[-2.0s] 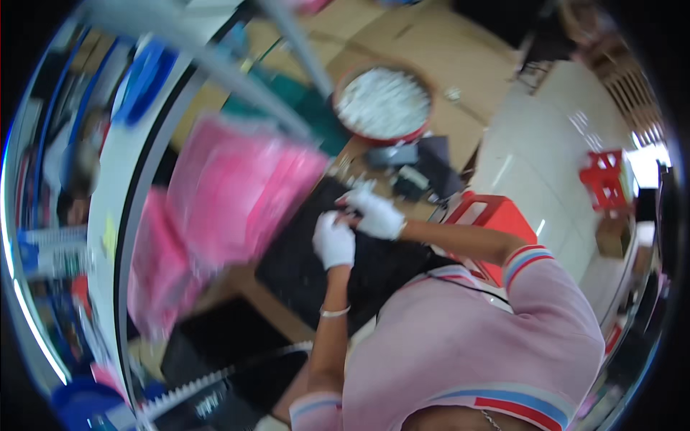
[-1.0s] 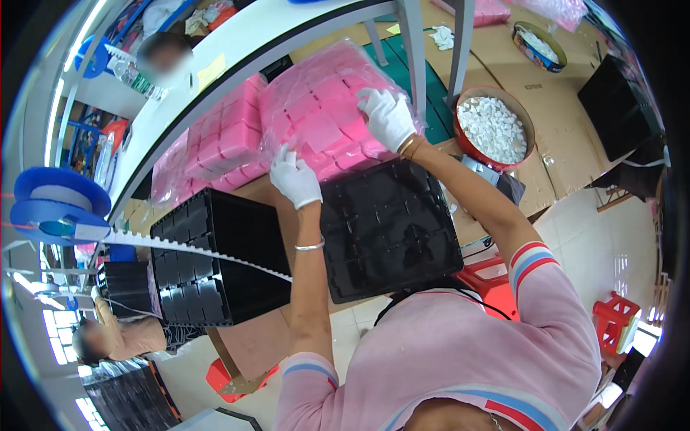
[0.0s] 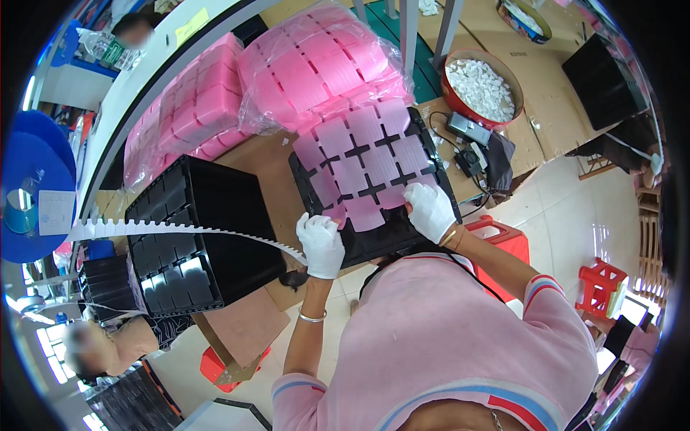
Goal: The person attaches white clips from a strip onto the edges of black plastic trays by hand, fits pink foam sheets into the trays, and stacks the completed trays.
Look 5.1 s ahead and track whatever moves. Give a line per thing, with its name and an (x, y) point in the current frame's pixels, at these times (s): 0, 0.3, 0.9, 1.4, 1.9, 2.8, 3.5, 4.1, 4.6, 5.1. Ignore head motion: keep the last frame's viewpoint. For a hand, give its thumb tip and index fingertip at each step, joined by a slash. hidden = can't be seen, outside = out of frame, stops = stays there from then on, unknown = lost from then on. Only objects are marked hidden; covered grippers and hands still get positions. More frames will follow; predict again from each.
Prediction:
black plastic tray: (372, 189) (372, 189) (372, 189) (372, 189) (372, 189) (371, 190) (157, 271) (167, 275) (165, 268) (165, 269)
pink foam sheet: (361, 164) (365, 175) (370, 181) (370, 184) (373, 187) (371, 189) hidden hidden hidden hidden
strip of white clips: (178, 228) (178, 228) (178, 228) (178, 228) (178, 228) (178, 228) (178, 228) (178, 228) (178, 228) (188, 214)
left hand: (333, 229)/(338, 224) (335, 238)/(338, 232) (344, 247)/(345, 240) (348, 215)/(341, 193) (334, 168)/(307, 155) (379, 265)/(360, 234) (230, 352)/(227, 348) (194, 305)/(187, 317) (196, 301)/(191, 313) (285, 287)/(278, 282)
right hand: (411, 203)/(409, 200) (410, 211)/(408, 206) (413, 214)/(411, 204) (391, 180)/(396, 152) (382, 144)/(397, 120) (437, 237)/(430, 221) (389, 177)/(370, 160) (193, 199)/(184, 189) (195, 192)/(185, 188) (270, 242)/(259, 225)

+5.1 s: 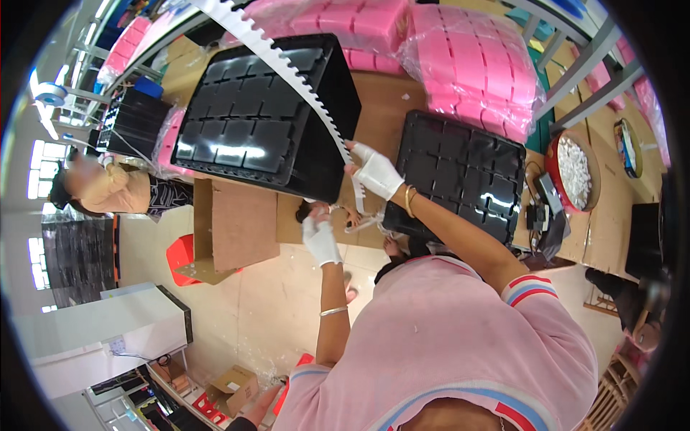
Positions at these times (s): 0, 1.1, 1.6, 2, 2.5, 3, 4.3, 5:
strip of white clips: (302, 88) (295, 124) (310, 149) (265, 150) (309, 141) (333, 145) (362, 148) (333, 158)
left hand: (324, 218)/(320, 210) (381, 213)/(381, 211) (363, 246)/(360, 250) (381, 239)/(380, 238) (388, 224)/(388, 225) (389, 227)/(389, 232) (382, 240)/(384, 243) (391, 230)/(390, 231)
right hand: (348, 166)/(346, 147) (407, 198)/(407, 193) (422, 122)/(424, 123) (421, 124)/(424, 122) (422, 124)/(424, 125) (409, 221)/(411, 216) (402, 214)/(410, 211) (435, 211)/(435, 210)

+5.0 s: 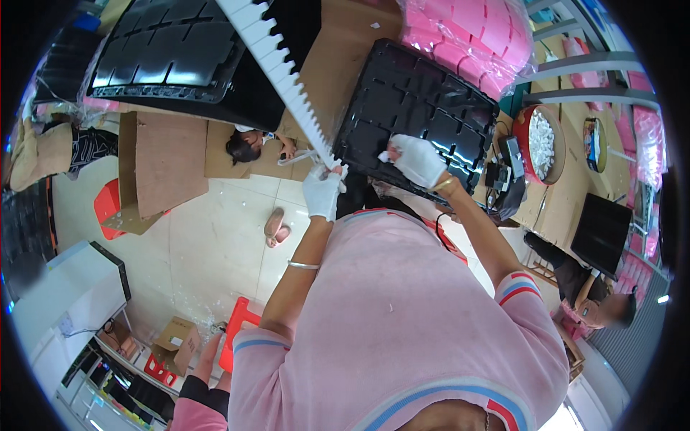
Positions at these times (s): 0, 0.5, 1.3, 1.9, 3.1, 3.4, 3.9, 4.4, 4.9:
strip of white clips: (282, 78) (321, 45) (311, 55) (294, 75) (343, 85) (340, 79) (349, 78) (355, 86) (291, 75)
left hand: (339, 166)/(338, 167) (357, 173)/(356, 171) (375, 170)/(374, 170) (337, 192)/(333, 191) (388, 185)/(384, 188) (388, 182)/(382, 188) (393, 186)/(388, 190) (410, 196)/(404, 198) (360, 178)/(356, 190)
right hand: (395, 152)/(395, 150) (544, 156)/(540, 155) (388, 173)/(389, 169) (416, 176)/(417, 174) (451, 191)/(452, 191) (451, 195)/(452, 195) (429, 213)/(431, 209) (419, 198)/(420, 192) (469, 145)/(469, 143)

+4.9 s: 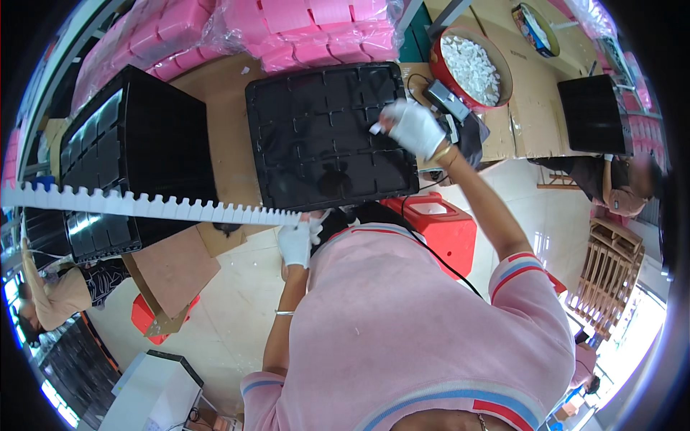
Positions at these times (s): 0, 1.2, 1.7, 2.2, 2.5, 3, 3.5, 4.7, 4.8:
pink foam sheet: hidden outside outside outside outside outside outside (334, 127) (334, 129)
strip of white clips: (162, 207) (143, 187) (131, 197) (115, 155) stops
left hand: (306, 212)/(312, 222) (260, 214)/(261, 213) (262, 212)/(262, 214) (275, 94)/(269, 81) (271, 42)/(259, 15) (246, 48)/(249, 34) (244, 42)/(245, 34) (285, 192)/(285, 190) (286, 196)/(285, 194)
right hand: (383, 125)/(384, 123) (385, 77)/(388, 76) (399, 89)/(398, 89) (471, 61)/(469, 53) (377, 14)/(375, 1) (362, 16)/outside outside (399, 161)/(400, 161) (398, 164)/(399, 164)

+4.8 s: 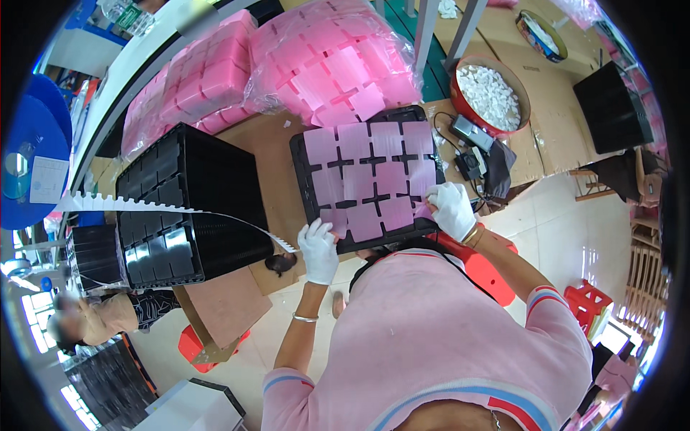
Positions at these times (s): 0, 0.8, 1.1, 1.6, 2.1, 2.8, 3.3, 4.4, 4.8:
black plastic tray: (368, 181) (368, 181) (368, 181) (368, 181) (368, 181) (372, 181) (292, 166) (153, 230) (156, 236)
left hand: (334, 239)/(333, 237) (325, 229)/(325, 225) (322, 235)/(323, 231) (350, 183)/(330, 164) (332, 162)/(311, 149) (372, 251)/(351, 215) (242, 282)/(233, 277) (168, 253)/(161, 283) (201, 284)/(195, 286)
right hand: (432, 203)/(433, 203) (427, 183)/(425, 181) (433, 188)/(427, 180) (392, 168)/(396, 142) (398, 145)/(408, 125) (428, 238)/(427, 226) (502, 228)/(527, 203) (191, 160)/(183, 144) (233, 189)/(218, 163)

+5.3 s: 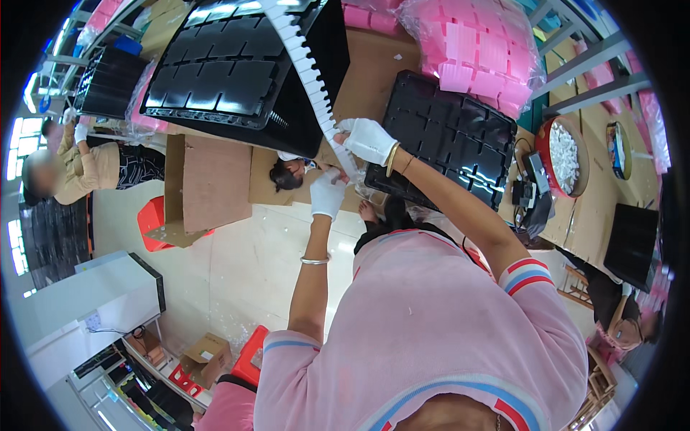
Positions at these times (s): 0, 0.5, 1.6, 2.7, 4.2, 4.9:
strip of white clips: (313, 86) (320, 69) (276, 88) (277, 111) (338, 107) (291, 88)
small white clip: hidden hidden (404, 113) (414, 87) stops
left hand: (346, 180)/(342, 172) (358, 174)/(358, 166) (345, 192)/(345, 192) (374, 187)/(372, 183) stops
right hand: (336, 137)/(338, 132) (369, 138)/(366, 131) (409, 110)/(412, 108) (394, 147)/(392, 143) (393, 171)/(394, 169) (406, 184)/(407, 183)

